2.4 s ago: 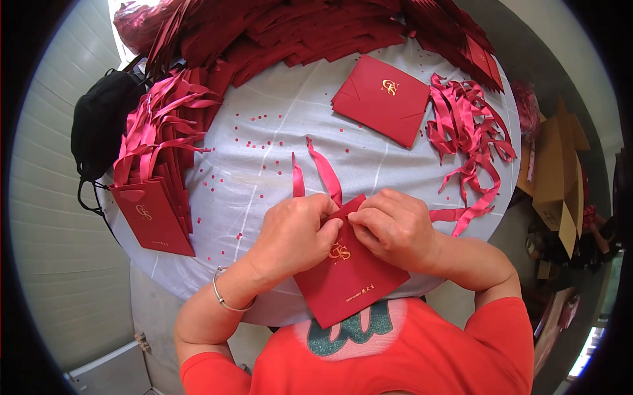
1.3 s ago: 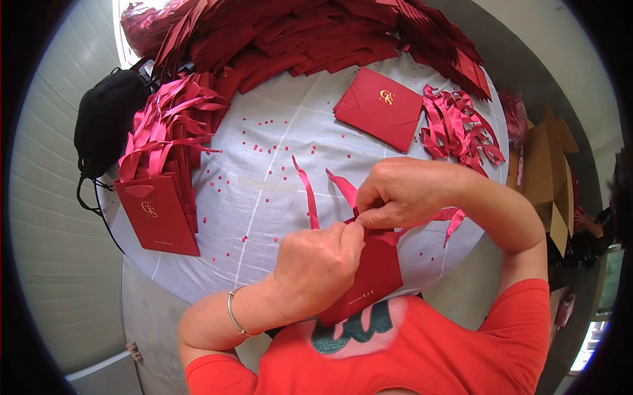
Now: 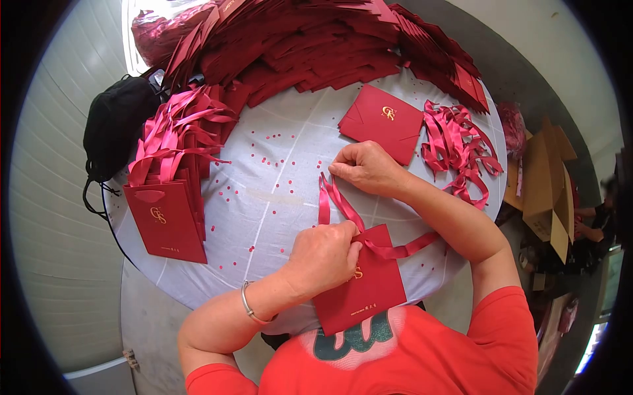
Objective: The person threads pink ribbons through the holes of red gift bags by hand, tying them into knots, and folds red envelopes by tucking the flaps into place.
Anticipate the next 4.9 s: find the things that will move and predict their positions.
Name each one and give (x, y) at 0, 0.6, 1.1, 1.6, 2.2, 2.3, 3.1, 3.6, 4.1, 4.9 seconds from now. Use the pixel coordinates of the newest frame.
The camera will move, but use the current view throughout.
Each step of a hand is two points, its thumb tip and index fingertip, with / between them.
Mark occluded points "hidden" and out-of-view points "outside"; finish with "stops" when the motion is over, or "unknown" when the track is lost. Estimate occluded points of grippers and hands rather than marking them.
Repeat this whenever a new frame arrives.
red gift bag with gold logo: (360, 278) (360, 279) (357, 279) (357, 281) (357, 281) (357, 281) (351, 279) (349, 275) (344, 280) (346, 282)
pink satin ribbon: (408, 248) (407, 248) (394, 247) (396, 243) (388, 261) (386, 259) (372, 240) (347, 217) stops
left hand: (356, 245)/(350, 237) (357, 245)/(349, 238) (357, 239)/(347, 235) (358, 234)/(342, 234) (351, 235)/(342, 233) (349, 234)/(343, 231) (331, 244)/(335, 243) (316, 242)/(323, 244) stops
right hand: (331, 167)/(337, 170) (327, 167)/(334, 170) (400, 257)/(401, 237) (421, 256)/(414, 240) (420, 248)/(418, 239) (411, 247)/(407, 240) (369, 232)/(370, 225) (366, 239)/(359, 228) (339, 253)/(336, 246) (335, 253)/(339, 249)

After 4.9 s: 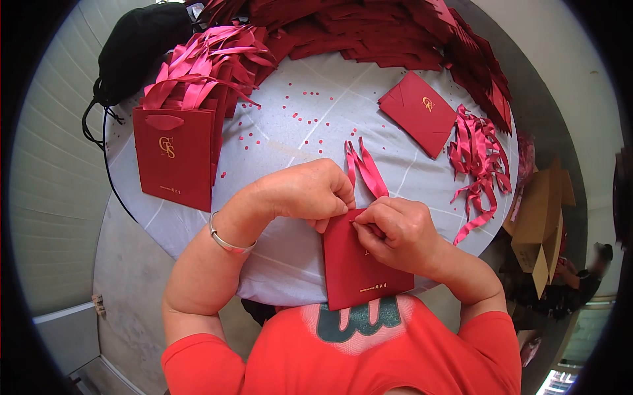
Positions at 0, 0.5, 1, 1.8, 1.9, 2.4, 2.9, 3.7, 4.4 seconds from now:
red gift bag with gold logo: (366, 259) (364, 260) (372, 260) (384, 260) (383, 260) (382, 261) (372, 254) (369, 257) (367, 256)
pink satin ribbon: (379, 189) (381, 189) (380, 247) (390, 270) (392, 271) (395, 258) (372, 222) stops
left hand: (344, 210)/(347, 218) (340, 211)/(346, 217) (349, 227)/(352, 218) (363, 245)/(376, 238) (363, 248)/(375, 241) (358, 246)/(371, 243) (342, 229)/(357, 211) (336, 223)/(351, 215) (339, 221)/(346, 210)
right hand: (361, 225)/(368, 222) (355, 224)/(360, 221) (377, 211)/(371, 205) (364, 228)/(354, 220) (363, 230)/(353, 221) (363, 195)/(365, 178) (390, 143)/(389, 139) (368, 153)/(369, 148) (405, 167)/(406, 163)

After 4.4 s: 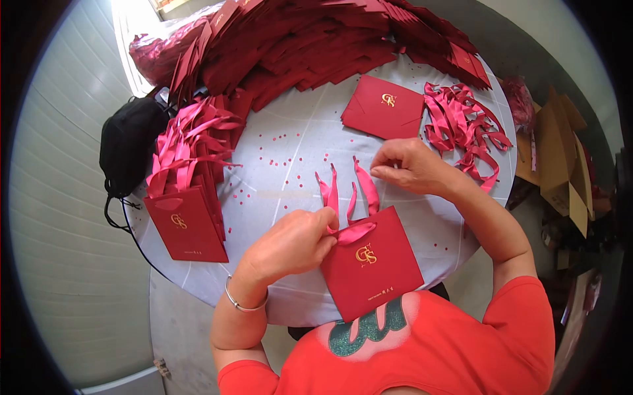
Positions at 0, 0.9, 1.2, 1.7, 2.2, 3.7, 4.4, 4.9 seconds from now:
red gift bag with gold logo: (371, 263) (277, 105) (156, 202) (186, 239) stops
pink satin ribbon: (355, 232) (278, 62) (134, 171) (167, 220) stops
red gift bag with gold logo: (384, 109) (384, 109) (384, 109) (384, 109) (384, 109) (340, 223) (344, 242) (346, 261)
pink satin ribbon: hidden hidden hidden hidden hidden hidden (435, 122) (406, 173)
left hand: (328, 241)/(331, 230) (258, 167)/(260, 157) (293, 185)/(286, 173) (294, 184)/(291, 168) (273, 177)/(273, 171) (328, 186)/(324, 177) (333, 201)/(322, 201) (342, 221)/(334, 219)
right hand: (374, 173)/(376, 168) (330, 62)/(334, 68) (163, 156)/(174, 153) (197, 189)/(206, 182) (349, 129)/(351, 129) (382, 248)/(353, 213) (432, 121)/(436, 117) (414, 183)/(410, 165)

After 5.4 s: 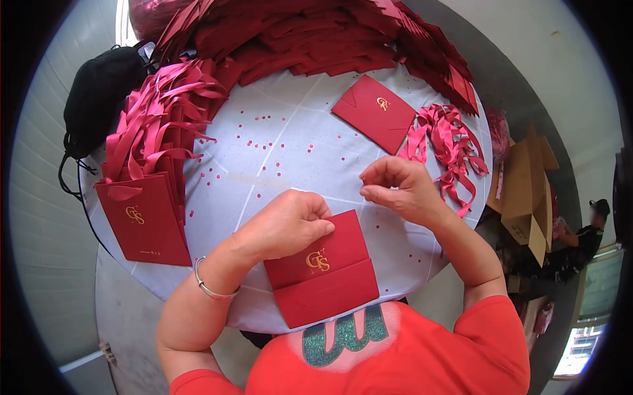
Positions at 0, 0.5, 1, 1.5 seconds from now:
pink satin ribbon: (405, 156) (405, 183) (397, 187) (398, 185)
left hand: (329, 225)/(324, 227) (328, 224)/(336, 232) (327, 223)/(333, 227) (324, 226)/(327, 230)
right hand: (362, 190)/(366, 186) (363, 233)/(362, 225) (348, 238)/(351, 234) (339, 235)/(341, 230)

